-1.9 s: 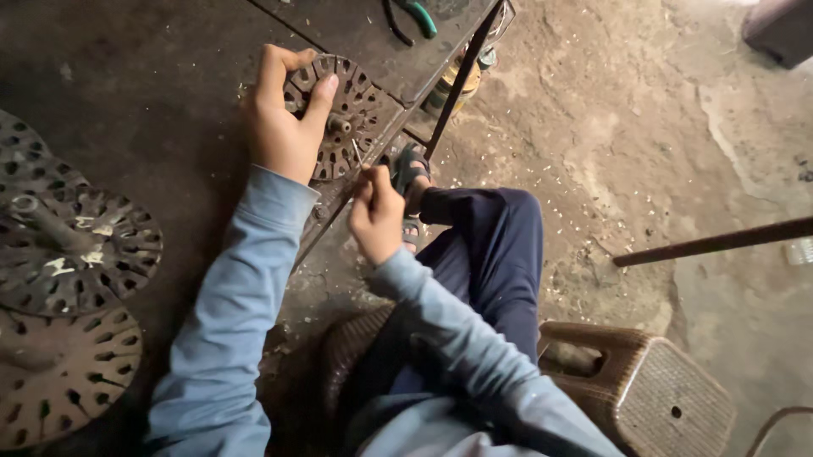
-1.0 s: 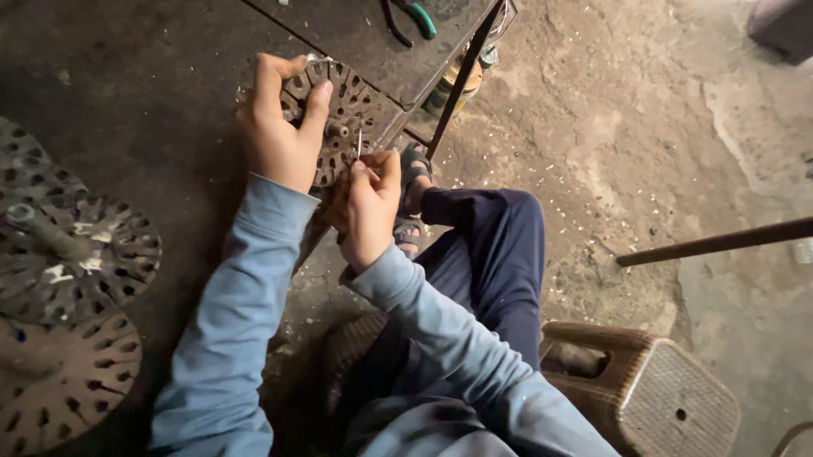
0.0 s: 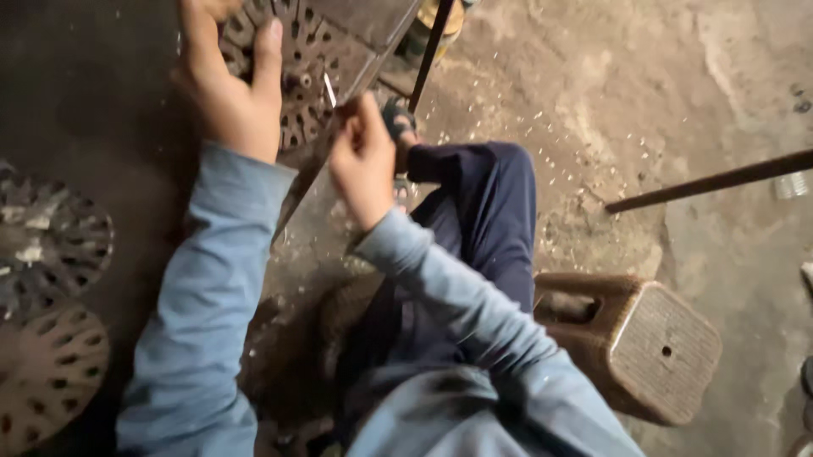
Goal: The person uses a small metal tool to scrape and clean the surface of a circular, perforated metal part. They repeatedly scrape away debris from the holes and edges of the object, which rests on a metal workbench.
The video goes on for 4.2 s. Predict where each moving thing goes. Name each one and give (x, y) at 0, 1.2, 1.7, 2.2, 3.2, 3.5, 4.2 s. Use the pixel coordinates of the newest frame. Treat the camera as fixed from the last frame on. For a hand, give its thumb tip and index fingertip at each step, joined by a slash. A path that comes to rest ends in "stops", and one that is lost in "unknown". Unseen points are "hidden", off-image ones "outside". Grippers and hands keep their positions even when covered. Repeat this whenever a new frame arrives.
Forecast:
thin metal scraping tool with dark handle: (337, 110) (361, 87) (357, 89) hidden hidden (397, 266) (398, 91)
left hand: (276, 20)/outside (289, 39)/(242, 29) (285, 48)/(243, 30) (282, 40)/(235, 24) (288, 35)/(247, 9) stops
right hand: (338, 117)/(345, 87) (386, 123)/(362, 116) (386, 117)/(368, 105) (401, 366)/(415, 353) (376, 299)/(374, 291) (364, 288)/(356, 280) (387, 95)/(387, 84)

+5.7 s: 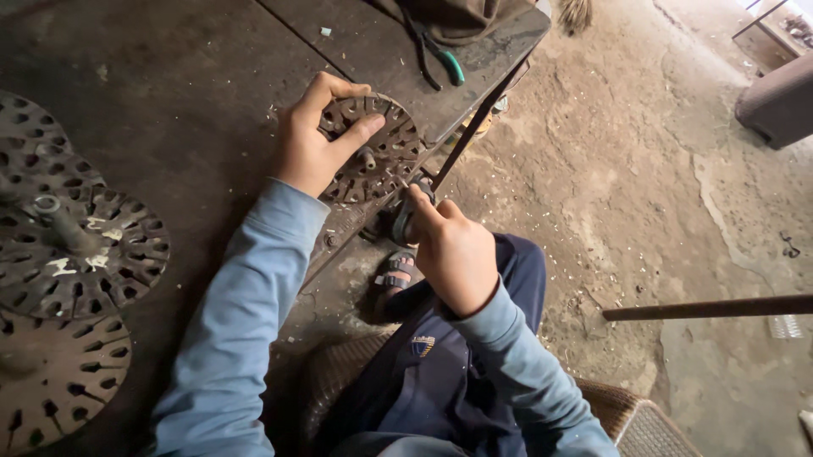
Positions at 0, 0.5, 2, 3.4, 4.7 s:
thin metal scraping tool with dark handle: (412, 192) (408, 184) (403, 164) (417, 172) (429, 196)
left hand: (379, 119)/(358, 97) (377, 115)/(353, 96) (376, 121)/(352, 101) (380, 118)/(353, 98) (366, 111)/(331, 92)
right hand: (422, 223)/(409, 185) (422, 215)/(401, 180) (427, 171)/(401, 175) (444, 185)/(419, 182) (434, 238)/(427, 199)

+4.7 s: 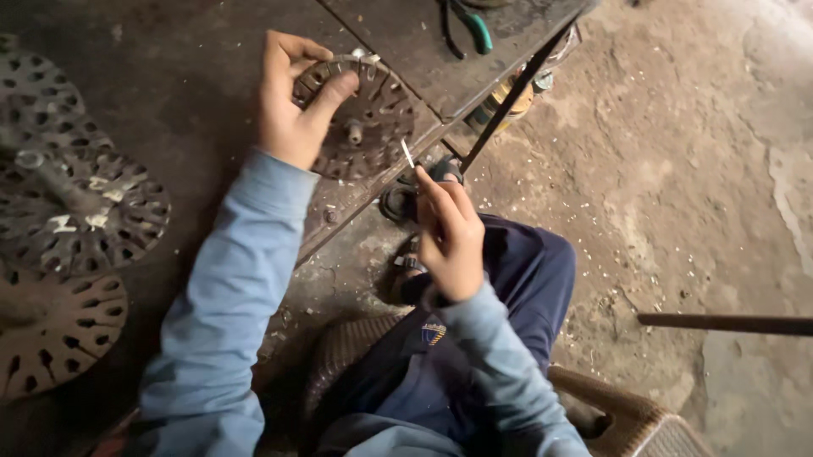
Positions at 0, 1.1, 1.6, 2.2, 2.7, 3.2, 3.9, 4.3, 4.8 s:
thin metal scraping tool with dark handle: (417, 173) (395, 169) (397, 172) (410, 178) (405, 173) (385, 167) (388, 199) (427, 182) (492, 199)
left hand: (352, 78)/(316, 57) (373, 94)/(361, 54) (377, 95)/(360, 60) (374, 98)/(357, 64) (373, 96)/(358, 66) (370, 100)/(358, 62) (367, 98)/(350, 59) (372, 102)/(355, 63) (373, 100)/(359, 59)
right hand: (420, 218)/(413, 175) (416, 199)/(394, 169) (412, 200)/(392, 170) (409, 196)/(392, 180) (420, 193)/(399, 164) (404, 189)/(386, 165) (409, 211)/(386, 193) (431, 196)/(437, 177) (520, 205)/(509, 199)

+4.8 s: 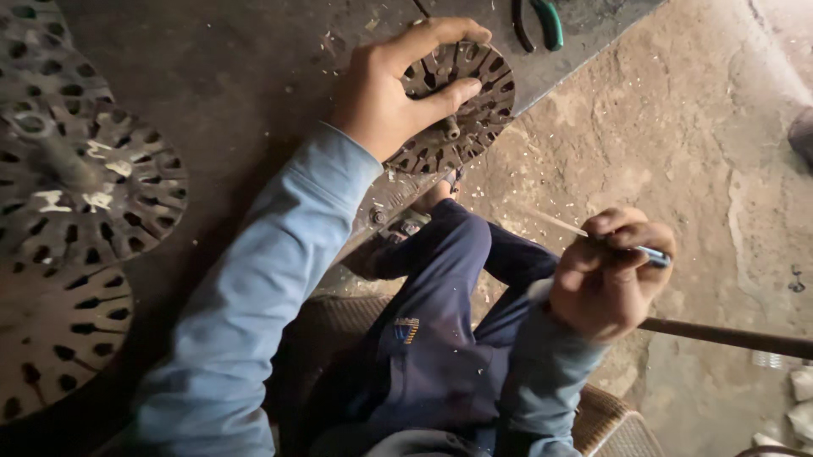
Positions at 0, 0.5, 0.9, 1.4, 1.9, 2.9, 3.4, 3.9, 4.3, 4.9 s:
thin metal scraping tool with dark handle: (591, 236) (488, 207) (488, 215) (501, 200) (506, 203) (513, 180) (508, 171) (474, 123) (515, 157) (548, 204)
right hand: (631, 252)/(611, 240) (501, 214)/(525, 206) (529, 230)/(546, 223) (492, 219)/(520, 190) (511, 219)/(545, 212) (560, 179)/(538, 166) (582, 177)/(517, 169) (517, 79)/(472, 113) (604, 149)/(536, 150) (642, 184)/(563, 193)

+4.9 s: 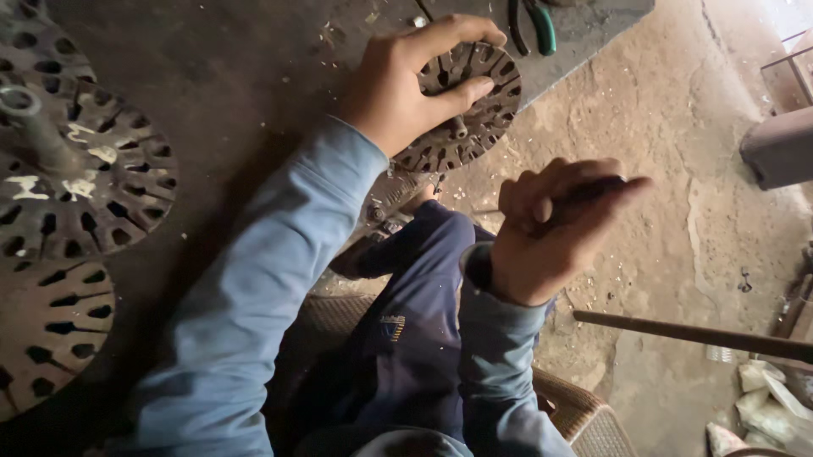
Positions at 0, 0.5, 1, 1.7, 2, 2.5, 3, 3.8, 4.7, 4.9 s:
thin metal scraping tool with dark handle: (549, 203) (495, 180) (523, 184) (544, 202) (530, 227) (498, 209) (469, 196) (498, 228) (511, 183) (505, 201)
right hand: (640, 186)/(564, 192) (561, 188)/(506, 175) (599, 200)/(533, 182) (631, 197)/(549, 209) (623, 250)/(546, 254) (549, 193)/(502, 216) (486, 159)/(462, 194) (530, 244)/(490, 254) (559, 146)/(527, 190) (571, 169)/(528, 205)

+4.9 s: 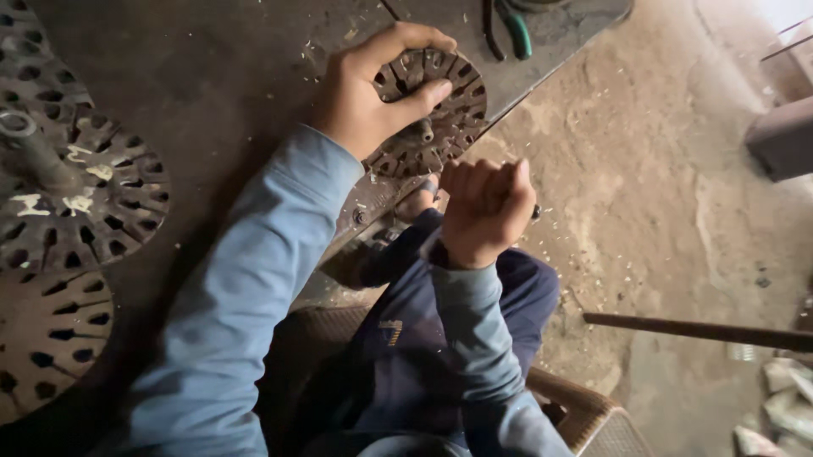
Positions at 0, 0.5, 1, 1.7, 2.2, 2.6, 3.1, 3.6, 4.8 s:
small slotted metal stator disc with shaft: (422, 112) (426, 110) (404, 108) (396, 103) (404, 98) (404, 98) (410, 103) (402, 99) (403, 103)
thin metal scraping tool with dark handle: (478, 194) (487, 182) (464, 210) (412, 218) (400, 227) (404, 230) (388, 222) (393, 203) (438, 182)
left hand: (442, 85)/(442, 44) (447, 81)/(446, 40) (436, 99)/(416, 32) (423, 52)/(373, 21) (430, 66)/(432, 23) (422, 60)/(421, 23) (428, 60)/(428, 22) (420, 57)/(418, 20) (418, 63)/(416, 26)
right hand: (537, 157)/(501, 197) (548, 144)/(521, 189) (458, 210)/(445, 213) (411, 232)/(420, 224) (396, 232)/(402, 224) (405, 238)/(408, 228) (378, 239)/(379, 223) (380, 225)/(397, 197) (442, 199)/(418, 166)

